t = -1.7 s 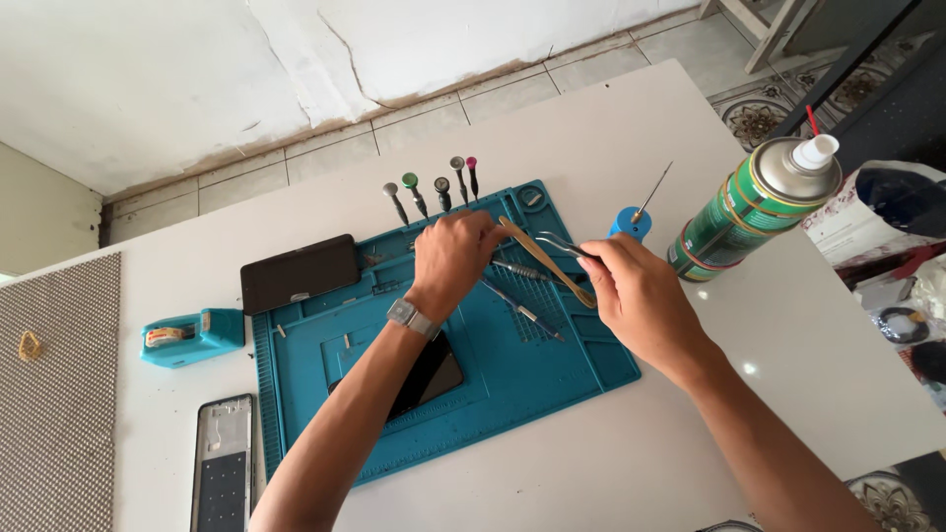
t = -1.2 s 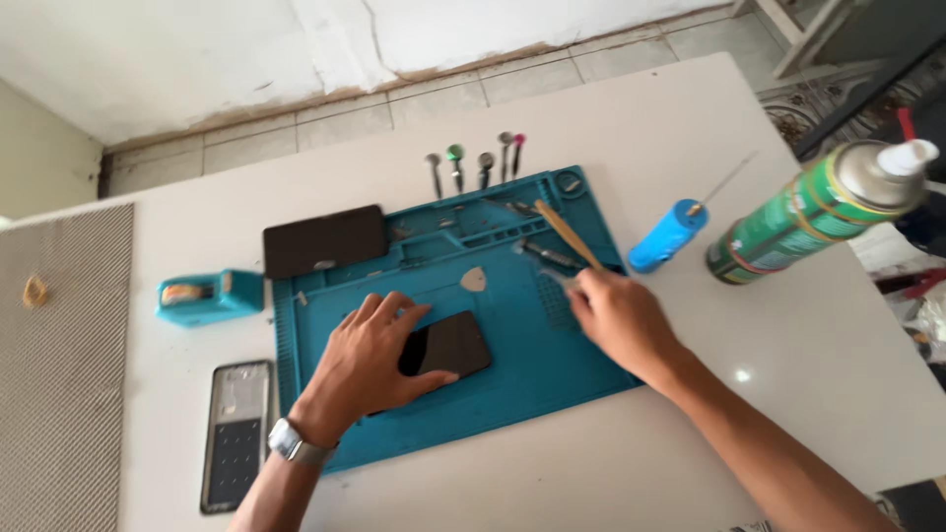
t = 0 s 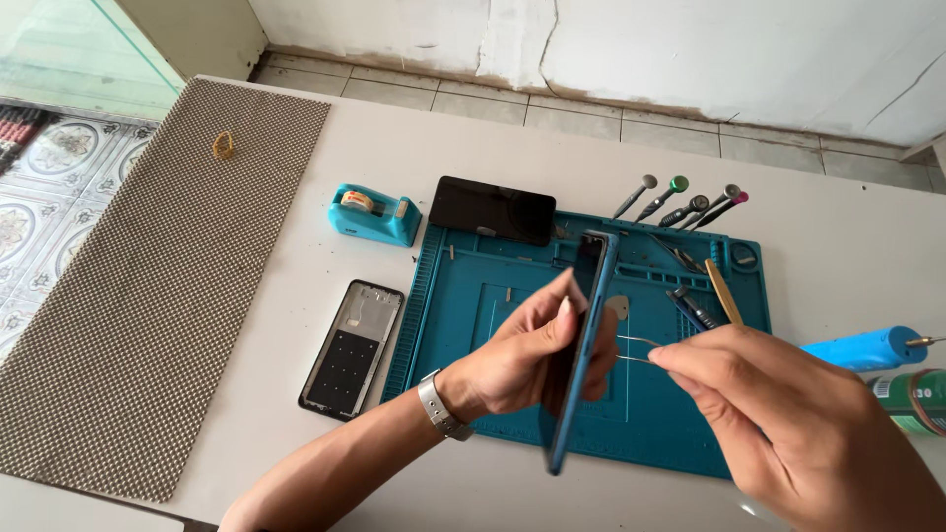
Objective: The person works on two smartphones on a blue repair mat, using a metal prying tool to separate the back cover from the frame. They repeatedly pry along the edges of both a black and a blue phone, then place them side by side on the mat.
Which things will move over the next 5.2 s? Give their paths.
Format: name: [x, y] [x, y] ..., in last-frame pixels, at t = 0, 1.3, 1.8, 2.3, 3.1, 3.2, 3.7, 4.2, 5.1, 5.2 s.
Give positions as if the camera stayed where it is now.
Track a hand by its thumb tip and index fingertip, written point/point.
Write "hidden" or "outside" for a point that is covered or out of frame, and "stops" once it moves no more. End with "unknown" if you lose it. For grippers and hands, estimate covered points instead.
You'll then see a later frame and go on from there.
blue smartphone: [579, 349] [633, 254] hidden hidden [726, 221] [722, 217] [696, 184] [773, 184] [780, 207] [778, 208]
curved metal tweezers: [650, 352] hidden hidden hidden [852, 309] [896, 334] [900, 324] [854, 311] stops
black and silver phone frame: [352, 350] [352, 350] [361, 333] [360, 348] stops
left hand: [559, 301]/[587, 320] [475, 314]/[479, 281] [357, 385]/[320, 338] [390, 374]/[308, 314] [648, 166]/[776, 234] [637, 145]/[780, 235] [626, 140]/[723, 220] [765, 234]/[750, 183] [788, 283]/[718, 205] [787, 283]/[717, 204]
right hand: [683, 391]/[667, 352] [686, 278]/[688, 246] unknown

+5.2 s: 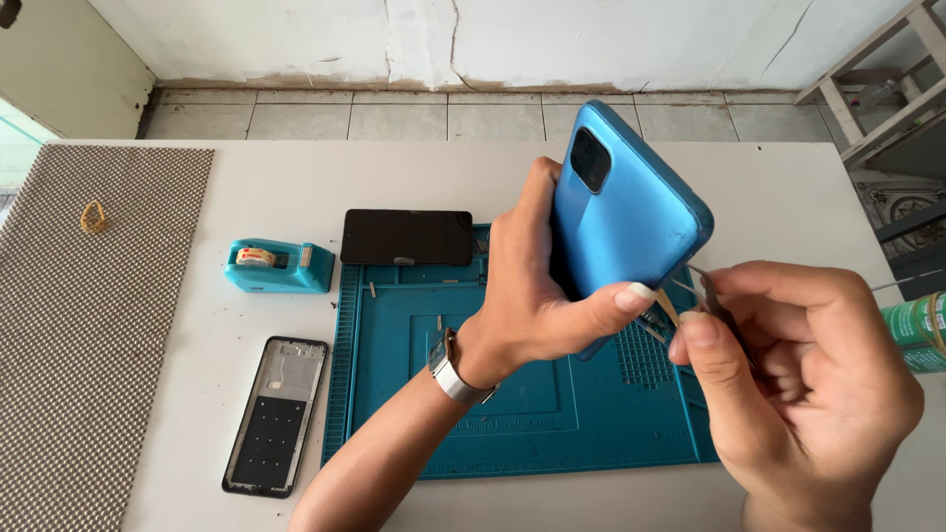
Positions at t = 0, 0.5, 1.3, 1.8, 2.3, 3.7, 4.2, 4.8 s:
blue smartphone: [624, 225] [637, 220] [643, 213] [634, 206] [633, 213] [500, 417] stops
curved metal tweezers: [720, 310] [737, 305] [725, 248] [719, 240] [726, 293] [551, 471] [546, 467] [540, 465]
left hand: [651, 296]/[585, 215] [672, 288]/[589, 209] [685, 266]/[589, 208] [679, 252]/[581, 202] [678, 270]/[597, 203] [497, 441]/[541, 427] [503, 447]/[538, 424] [508, 464]/[537, 421]
right hand: [693, 305]/[736, 274] [719, 299]/[776, 275] [717, 263]/[730, 271] [709, 256]/[722, 265] [745, 275]/[711, 265] [564, 465]/[556, 465] [562, 464]/[552, 465] [557, 462]/[548, 461]

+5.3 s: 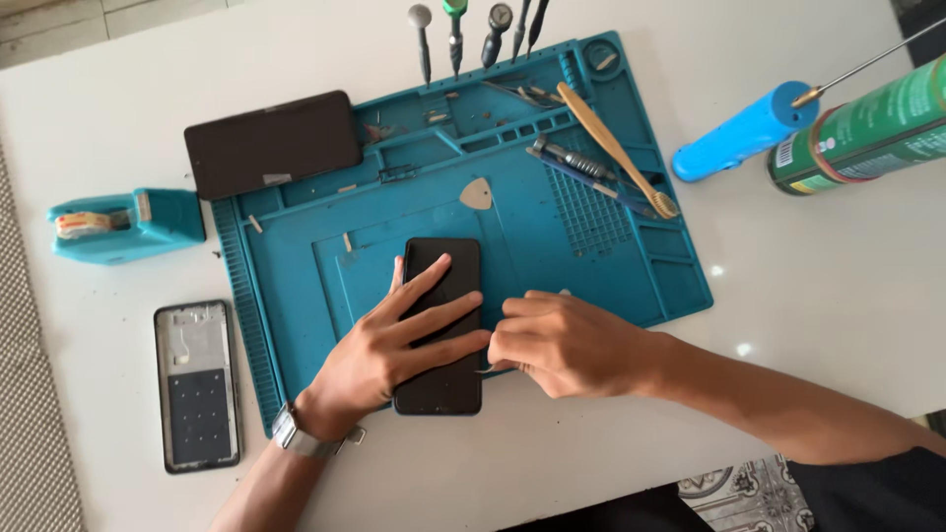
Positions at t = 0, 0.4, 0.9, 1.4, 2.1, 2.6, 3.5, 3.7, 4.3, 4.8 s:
blue smartphone: [439, 325] [440, 331] [426, 331] [394, 326] [397, 301] [397, 294] [381, 287] [362, 282] [391, 302] [393, 302]
curved metal tweezers: [500, 368] [491, 375] [528, 355] [515, 324] [497, 326] [502, 300] [542, 272] stops
blue rotary tool with needle tip: [743, 133] [743, 133] [743, 133] [743, 133] [743, 133] [743, 133] [761, 139] [700, 228] [587, 324] [587, 324]
left hand: [458, 376]/[484, 339] [461, 382]/[484, 341] [443, 379]/[467, 336] [419, 353]/[417, 322] [430, 347]/[441, 295] [426, 334]/[440, 274] [418, 319]/[421, 271] [413, 323]/[408, 290] [433, 350]/[428, 324] [434, 350]/[429, 322]
right hand: [512, 360]/[509, 363] [487, 387]/[502, 377] [493, 364]/[533, 347] [500, 336]/[504, 319] [494, 333]/[498, 321] [502, 322]/[490, 296] [734, 123]/[812, 75] [658, 236]/[700, 182] [582, 363]/[520, 324] [583, 367]/[521, 325]

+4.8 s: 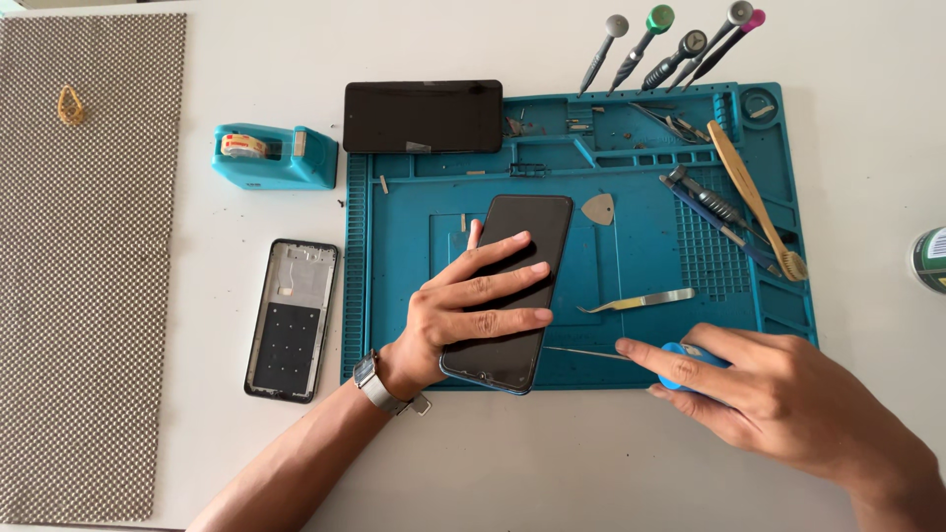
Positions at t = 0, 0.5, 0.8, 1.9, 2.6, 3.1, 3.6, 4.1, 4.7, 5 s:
right hand: [676, 409]/[620, 349] [677, 409]/[622, 349] [676, 410]/[621, 350] [674, 412]/[619, 351] [675, 412]/[621, 349] [675, 414]/[620, 351] [682, 402]/[635, 346] [688, 392]/[629, 348] [672, 395]/[619, 345] [668, 395]/[616, 343]

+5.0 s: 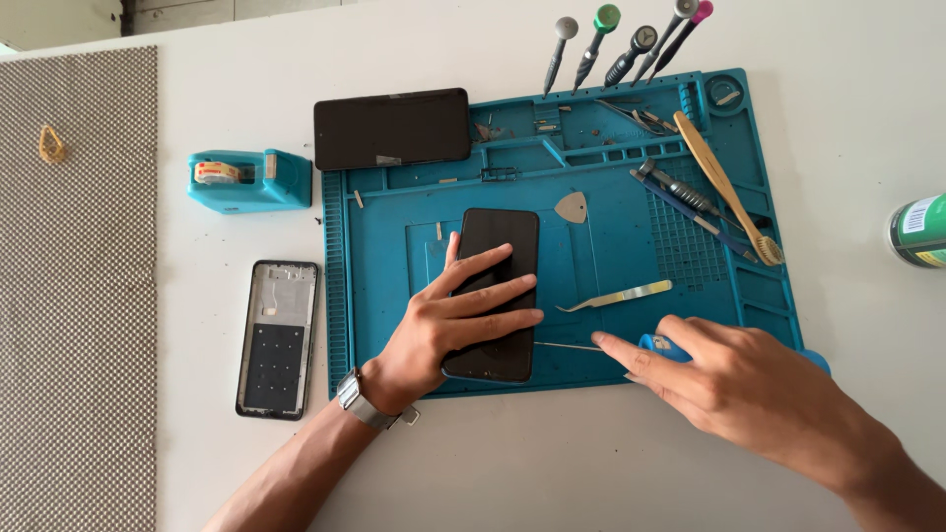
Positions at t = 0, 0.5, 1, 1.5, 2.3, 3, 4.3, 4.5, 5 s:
blue smartphone: [491, 294] [493, 296] [512, 320] [503, 313] [503, 303] [494, 311] [496, 293] stops
curved metal tweezers: [616, 296] [616, 296] [616, 296] [616, 296] [616, 296] [598, 326] [648, 268] [656, 267] [651, 276]
blue rotary tool with needle tip: [680, 349] [679, 351] [712, 402] [859, 363] [833, 218] [817, 274] stops
left hand: [510, 347]/[537, 321] [504, 345]/[539, 321] [520, 363]/[554, 344] [498, 346]/[541, 325] [490, 325]/[540, 314] [471, 331]/[535, 294] [454, 302]/[527, 285] [448, 300]/[524, 287] [439, 229]/[422, 120]
right hand: [653, 389]/[599, 340] [658, 389]/[601, 339] [671, 429]/[623, 371] [789, 373]/[758, 304] [805, 227]/[860, 172] [600, 333]/[607, 311] [649, 284]/[647, 260] [654, 279]/[651, 258] [646, 287]/[643, 262]

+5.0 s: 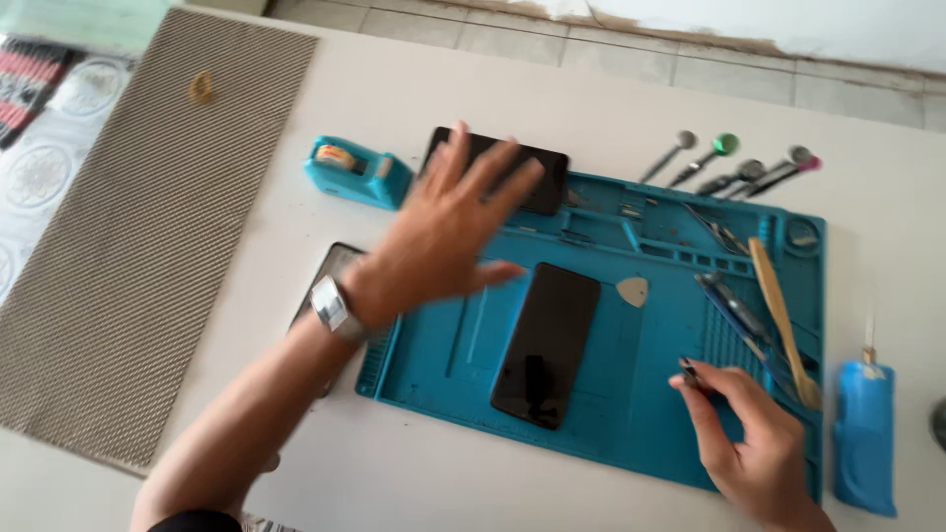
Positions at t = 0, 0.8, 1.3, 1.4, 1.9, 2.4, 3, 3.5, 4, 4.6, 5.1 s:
curved metal tweezers: [692, 378] [684, 372] [679, 366] [675, 367] [674, 371] [681, 374] [676, 373] [670, 369] [670, 371] [669, 367] [679, 369]
black phone screen: [500, 170] [463, 103] [488, 167] [490, 202] [435, 340] stops
small teal compartment lid: hidden [518, 182] [518, 182] [518, 182] [518, 182] [533, 179] [525, 161] [525, 148] stops
left hand: [508, 270]/[529, 173] [470, 140]/[475, 66] [500, 213]/[506, 128] [507, 245]/[509, 166] [478, 332]/[407, 301] [535, 201]/[542, 156] [504, 186]/[513, 166] [489, 150]/[479, 145] [459, 165]/[467, 154] [451, 160]/[481, 155] [547, 155]/[549, 94]

